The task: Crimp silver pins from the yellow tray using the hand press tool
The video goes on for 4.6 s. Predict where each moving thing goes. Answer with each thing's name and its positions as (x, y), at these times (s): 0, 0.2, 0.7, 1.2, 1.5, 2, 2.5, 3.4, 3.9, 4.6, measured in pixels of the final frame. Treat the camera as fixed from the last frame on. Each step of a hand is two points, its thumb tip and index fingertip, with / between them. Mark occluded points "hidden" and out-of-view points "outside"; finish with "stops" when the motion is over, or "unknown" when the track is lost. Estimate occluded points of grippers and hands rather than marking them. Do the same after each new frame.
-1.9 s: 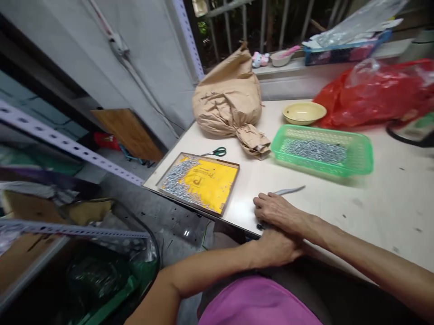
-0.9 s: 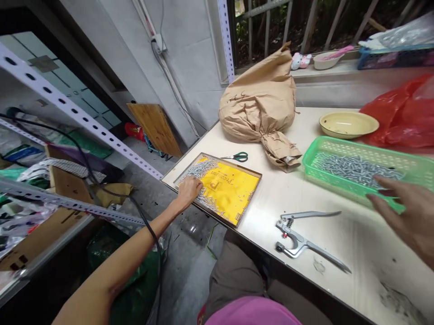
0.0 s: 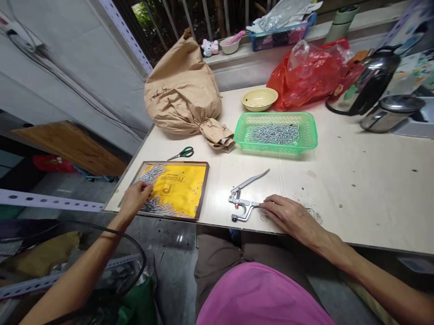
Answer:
silver hand press pliers: (247, 200) (247, 200) (247, 200) (247, 200) (247, 200) (247, 200) (248, 201) (249, 200) (250, 199) (261, 199)
small silver pin: hidden hidden (167, 198) (154, 206) (181, 208) (218, 212) (237, 206) (237, 211) (237, 209) hidden
right hand: (269, 211)/(260, 208) (236, 203)/(228, 203) (161, 205)/(168, 209) (148, 210)/(157, 215) (160, 198)/(167, 204) (251, 202)/(246, 192) (267, 209)/(260, 203) (264, 211)/(255, 176) (263, 204)/(260, 192) (269, 202)/(271, 199)

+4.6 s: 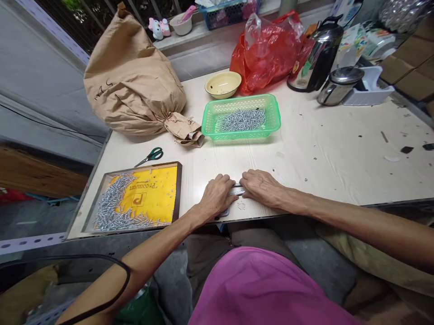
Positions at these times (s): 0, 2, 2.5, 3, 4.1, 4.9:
silver hand press pliers: (237, 190) (225, 202) (225, 202) (225, 198) (225, 194) (225, 193)
left hand: (238, 196)/(234, 189) (143, 178)/(150, 178) (155, 180)/(158, 180) (212, 207)/(211, 211) (219, 208)/(214, 213) (214, 207)/(212, 213)
right hand: (244, 193)/(246, 189) (247, 130)/(241, 110) (246, 208)/(239, 200) (245, 203)/(240, 202) (241, 199)/(235, 182) (240, 195)/(237, 179)

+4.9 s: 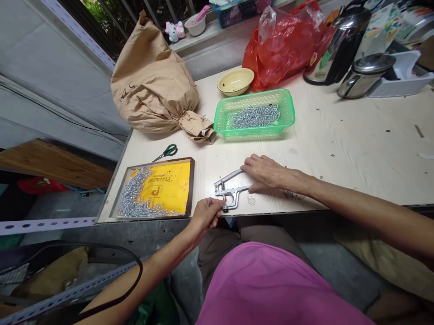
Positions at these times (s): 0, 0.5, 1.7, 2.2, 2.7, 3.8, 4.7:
silver hand press pliers: (235, 188) (244, 182) (232, 189) (237, 186) (234, 197) (231, 191) (233, 192)
left hand: (224, 200)/(222, 206) (245, 188)/(243, 179) (263, 208)/(261, 194) (263, 212)/(263, 200) (166, 206)/(164, 209) (218, 198)/(215, 199) (227, 203)/(218, 210)
right hand: (250, 190)/(247, 174) (248, 187)/(249, 179) (234, 176)/(233, 177) unknown

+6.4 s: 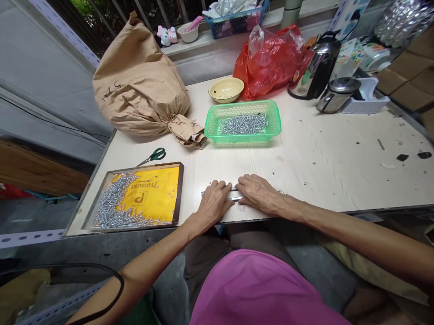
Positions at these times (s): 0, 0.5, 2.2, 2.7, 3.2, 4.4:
silver hand press pliers: (235, 194) (233, 192) (222, 208) (222, 208) (222, 202) (223, 201)
left hand: (232, 201)/(232, 191) (233, 200)/(232, 186) (127, 216)/(132, 218) (134, 212)/(138, 210) (208, 212)/(208, 214) (216, 215)/(208, 220)

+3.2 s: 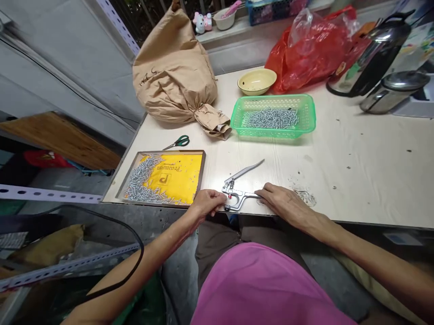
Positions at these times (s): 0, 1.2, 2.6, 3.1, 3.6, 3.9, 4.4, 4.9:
silver hand press pliers: (241, 191) (241, 191) (250, 192) (238, 191) (244, 187) (244, 187) (240, 201) (240, 201)
left hand: (227, 199)/(226, 201) (234, 203)/(226, 206) (252, 195)/(249, 189) (269, 216)/(268, 200) (274, 229)/(271, 206) (274, 233)/(270, 210) (204, 196)/(206, 186) (150, 187)/(153, 191)
right hand: (262, 198)/(258, 198) (259, 201)/(250, 168) (257, 192)/(259, 194) (258, 175)/(259, 176) (226, 206)/(228, 207) (223, 206)/(226, 211) unknown

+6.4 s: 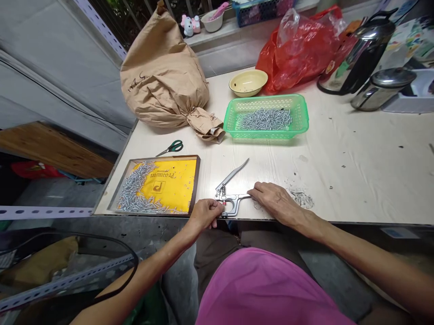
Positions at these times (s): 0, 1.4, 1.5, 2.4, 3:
right hand: (257, 197)/(254, 200) (240, 162)/(241, 166) (240, 162)/(242, 166) (256, 167)/(253, 172) (255, 170)/(252, 176)

